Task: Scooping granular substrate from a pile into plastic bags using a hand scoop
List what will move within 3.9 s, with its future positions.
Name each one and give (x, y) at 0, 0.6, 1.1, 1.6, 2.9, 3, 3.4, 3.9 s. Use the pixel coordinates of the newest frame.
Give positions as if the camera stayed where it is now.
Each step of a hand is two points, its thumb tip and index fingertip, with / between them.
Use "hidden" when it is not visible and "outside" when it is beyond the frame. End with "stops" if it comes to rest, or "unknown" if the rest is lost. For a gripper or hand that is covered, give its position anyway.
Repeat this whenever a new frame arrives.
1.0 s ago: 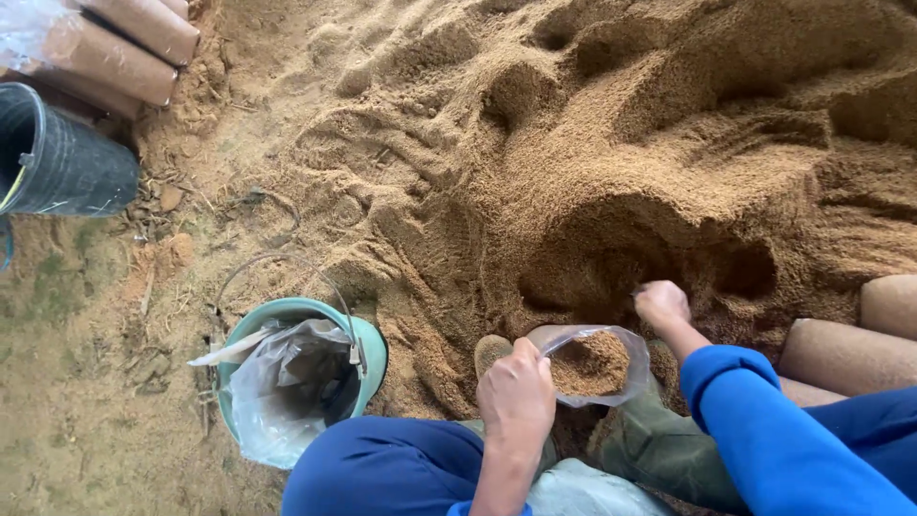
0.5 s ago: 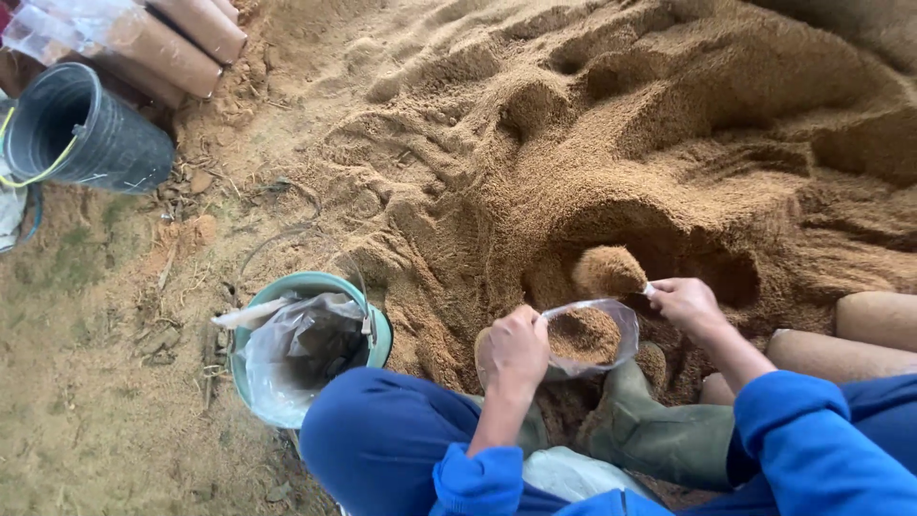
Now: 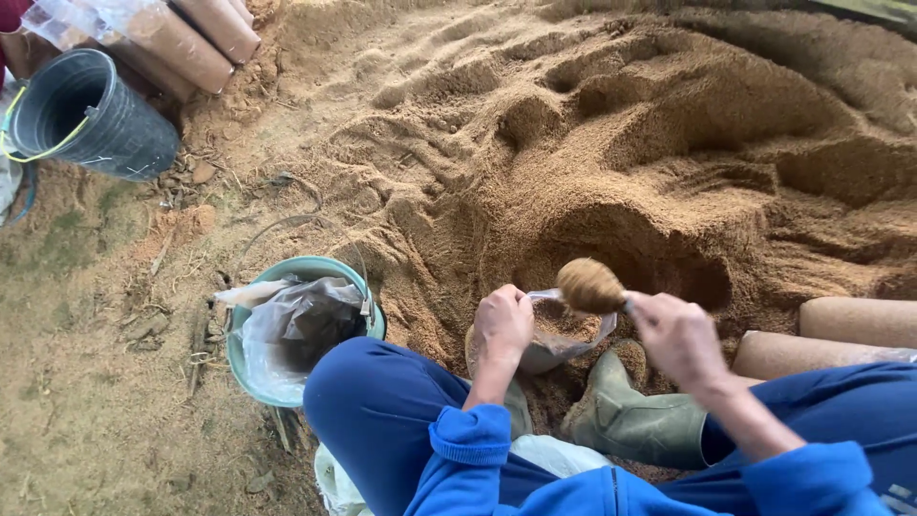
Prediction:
white plastic scoop: (595, 288) (567, 322) (557, 311) (561, 316) (652, 266) (660, 297) (627, 332) (587, 374)
open clear plastic bag of substrate: (565, 330) (569, 321) (562, 324) (557, 327) (560, 325) (555, 320) (555, 314) (552, 308)
left hand: (524, 300)/(526, 305) (530, 296)/(527, 304) (520, 296)/(517, 304) (516, 301)/(511, 311) (516, 327)/(514, 324) (510, 321)/(508, 316) (512, 314)/(510, 303) (506, 309)/(502, 296)
right hand: (636, 309)/(623, 295) (601, 334)/(603, 335) (583, 320)/(591, 332) (591, 330)/(599, 337) (682, 292)/(678, 300) (685, 312)/(686, 321) (659, 324)/(664, 333) (614, 368)/(620, 367)

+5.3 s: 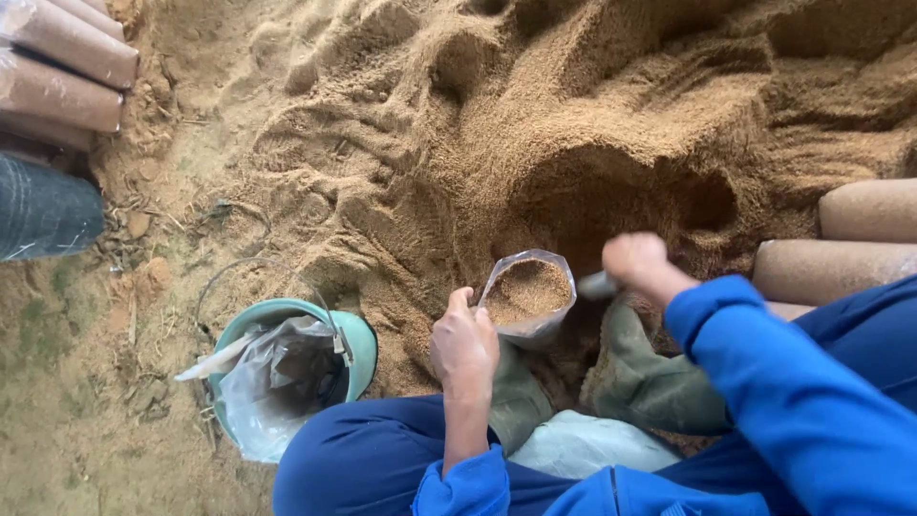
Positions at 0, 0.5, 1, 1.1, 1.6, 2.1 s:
white plastic scoop: (598, 285) (664, 267) (613, 238) (608, 239) (593, 222) (565, 265)
open clear plastic bag of substrate: (527, 297) (532, 299) (541, 300) (542, 301) (543, 299) (546, 310)
left hand: (476, 315)/(467, 294) (485, 314)/(478, 299) (496, 310)/(494, 313) (496, 308)/(496, 314) (497, 304)/(494, 294) (499, 304)/(496, 294)
right hand: (611, 258)/(619, 265) (669, 249)/(679, 253) (615, 239)/(622, 243) (611, 240)/(616, 240) (634, 244)/(632, 236) (621, 292)/(605, 280)

